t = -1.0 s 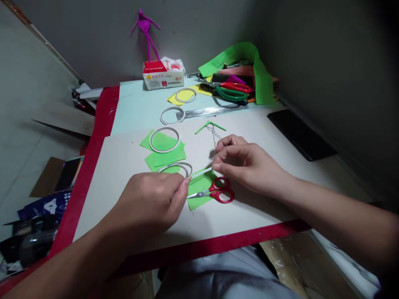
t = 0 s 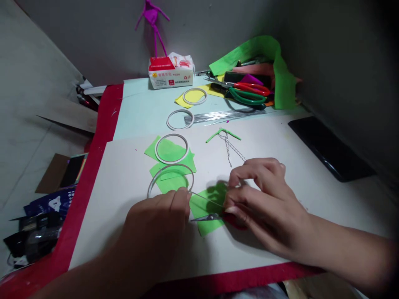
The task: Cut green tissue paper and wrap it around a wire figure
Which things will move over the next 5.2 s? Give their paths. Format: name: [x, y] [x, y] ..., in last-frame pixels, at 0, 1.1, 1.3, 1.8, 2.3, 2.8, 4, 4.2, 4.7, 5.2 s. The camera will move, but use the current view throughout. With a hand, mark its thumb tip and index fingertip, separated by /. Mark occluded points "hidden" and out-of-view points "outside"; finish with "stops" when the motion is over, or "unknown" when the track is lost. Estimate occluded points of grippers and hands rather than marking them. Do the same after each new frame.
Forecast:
thin white tape roll: [171, 184] [169, 184] [175, 183] [139, 161] [140, 176] [141, 185] stops
strip of white tape: [208, 200] [216, 204] [214, 210] [213, 276] [216, 215] [202, 201] [198, 202] [198, 199] [197, 196] [196, 192]
left hand: [179, 204]/[182, 210] [186, 204]/[189, 195] [188, 203]/[190, 209] [141, 170]/[150, 173] [155, 192]/[157, 190] [179, 229]/[191, 208] [171, 234]/[191, 208] [170, 235]/[191, 209] [170, 231]/[190, 206] [173, 230]/[190, 209]
right hand: [235, 199]/[231, 203] [245, 205]/[237, 209] [255, 225]/[238, 227] [263, 268]/[247, 277] [235, 204]/[239, 216] [213, 192]/[216, 199] [212, 190]/[215, 198] [212, 187]/[214, 197] [213, 186]/[215, 194] [211, 186]/[213, 193]

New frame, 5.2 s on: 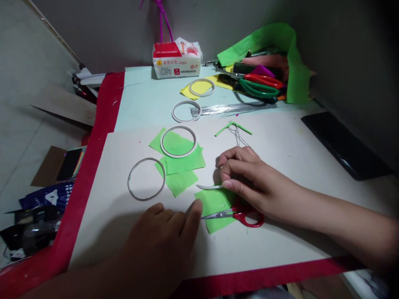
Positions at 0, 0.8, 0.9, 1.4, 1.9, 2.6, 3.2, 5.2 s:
left hand: [183, 227]/[202, 205] [181, 226]/[201, 204] [182, 227]/[201, 204] [185, 225]/[202, 205] [183, 226]/[203, 204] [178, 222]/[198, 194] [180, 222]/[197, 194] [205, 242]/[218, 226]
right hand: [226, 182]/[228, 189] [223, 184]/[225, 189] [223, 183]/[225, 189] [222, 182]/[223, 186] [222, 182]/[223, 185] [222, 181]/[224, 184] [242, 169]/[237, 167] unknown

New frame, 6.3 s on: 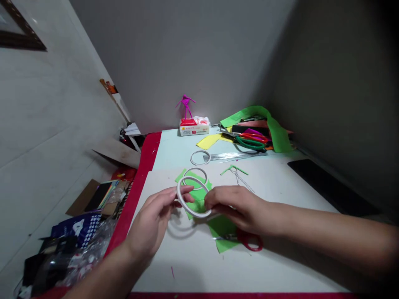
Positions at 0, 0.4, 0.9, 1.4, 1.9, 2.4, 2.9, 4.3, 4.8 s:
thicker white tape roll: [195, 197] [186, 217] [207, 216] [233, 192] [227, 198] [234, 196] [231, 199] [228, 190] [220, 208]
left hand: [175, 192]/[190, 192] [202, 226]/[205, 244] [233, 234]/[236, 255] [218, 210]/[228, 186] [238, 216]/[242, 228] [231, 212]/[239, 220] [222, 211]/[231, 223] [206, 211]/[221, 206] [236, 231]/[233, 226]
right hand: [216, 209]/[209, 214] [226, 219]/[216, 212] [244, 251]/[243, 240] [251, 186]/[247, 181] [254, 207]/[241, 197] [252, 195]/[242, 186] [244, 189]/[240, 189] [244, 193]/[248, 180] [239, 216]/[246, 209]

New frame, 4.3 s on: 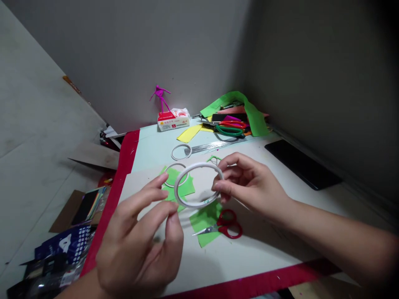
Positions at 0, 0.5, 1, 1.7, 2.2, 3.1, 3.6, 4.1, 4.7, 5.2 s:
thicker white tape roll: [199, 184] [191, 205] [187, 209] [187, 206] [186, 209] [157, 179] [184, 201] [186, 208] stops
left hand: [172, 212]/[182, 206] [210, 226]/[208, 220] [204, 223]/[192, 242] [201, 216]/[193, 237] [197, 216]/[197, 235] [150, 177]/[154, 189] [199, 215]/[199, 222] [200, 219]/[203, 211] [199, 222]/[202, 215] [204, 225]/[203, 215]
right hand: [214, 185]/[219, 171] [207, 212]/[216, 202] [212, 208]/[204, 196] [214, 203]/[209, 208] [213, 208]/[211, 211] [226, 187]/[226, 192] [215, 199]/[216, 202] stops

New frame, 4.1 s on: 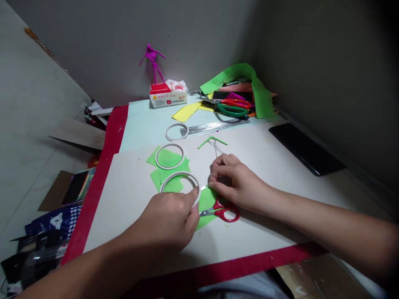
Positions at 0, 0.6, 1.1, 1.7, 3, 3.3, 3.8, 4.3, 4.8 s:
thicker white tape roll: [180, 191] [179, 192] [180, 191] [188, 192] stops
small red-handled scissors: [218, 211] [218, 211] [218, 211] [218, 211] [218, 211] [218, 211] [215, 212] [219, 218] [225, 201]
left hand: [195, 204]/[199, 195] [194, 206]/[197, 199] [200, 210]/[199, 198] [213, 217]/[206, 200] [202, 205]/[204, 190] [200, 207]/[203, 190] [196, 207]/[207, 203] [196, 208]/[207, 204] [195, 207]/[199, 215]
right hand: [213, 182]/[213, 186] [214, 183]/[212, 186] [213, 184]/[213, 187] [215, 184]/[213, 186] [226, 193]/[214, 181] [225, 192]/[216, 185] [217, 217]/[208, 210] [228, 214]/[227, 223] [234, 198]/[228, 203]

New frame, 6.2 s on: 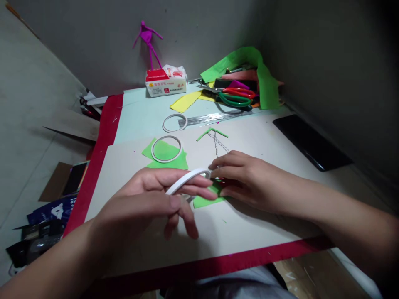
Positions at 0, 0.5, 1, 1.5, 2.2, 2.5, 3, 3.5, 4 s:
thicker white tape roll: [188, 184] [198, 194] [188, 200] [185, 200] [186, 192] [193, 198] [179, 203] [173, 198] [172, 194]
small red-handled scissors: [219, 180] [226, 175] [221, 180] [210, 178] stops
left hand: [183, 202]/[206, 189] [216, 212]/[217, 175] [193, 228]/[213, 206] [181, 237]/[205, 221] [208, 209]/[207, 222] [217, 208]/[219, 231] [203, 210]/[186, 240] [195, 212]/[183, 221] [187, 204]/[179, 219]
right hand: [224, 187]/[211, 180] [226, 182]/[222, 179] [236, 174]/[227, 178] [222, 175]/[212, 177] [221, 199]/[212, 193] [220, 197]/[222, 203] [237, 193]/[241, 202] [236, 188]/[238, 194] [234, 189]/[234, 193]

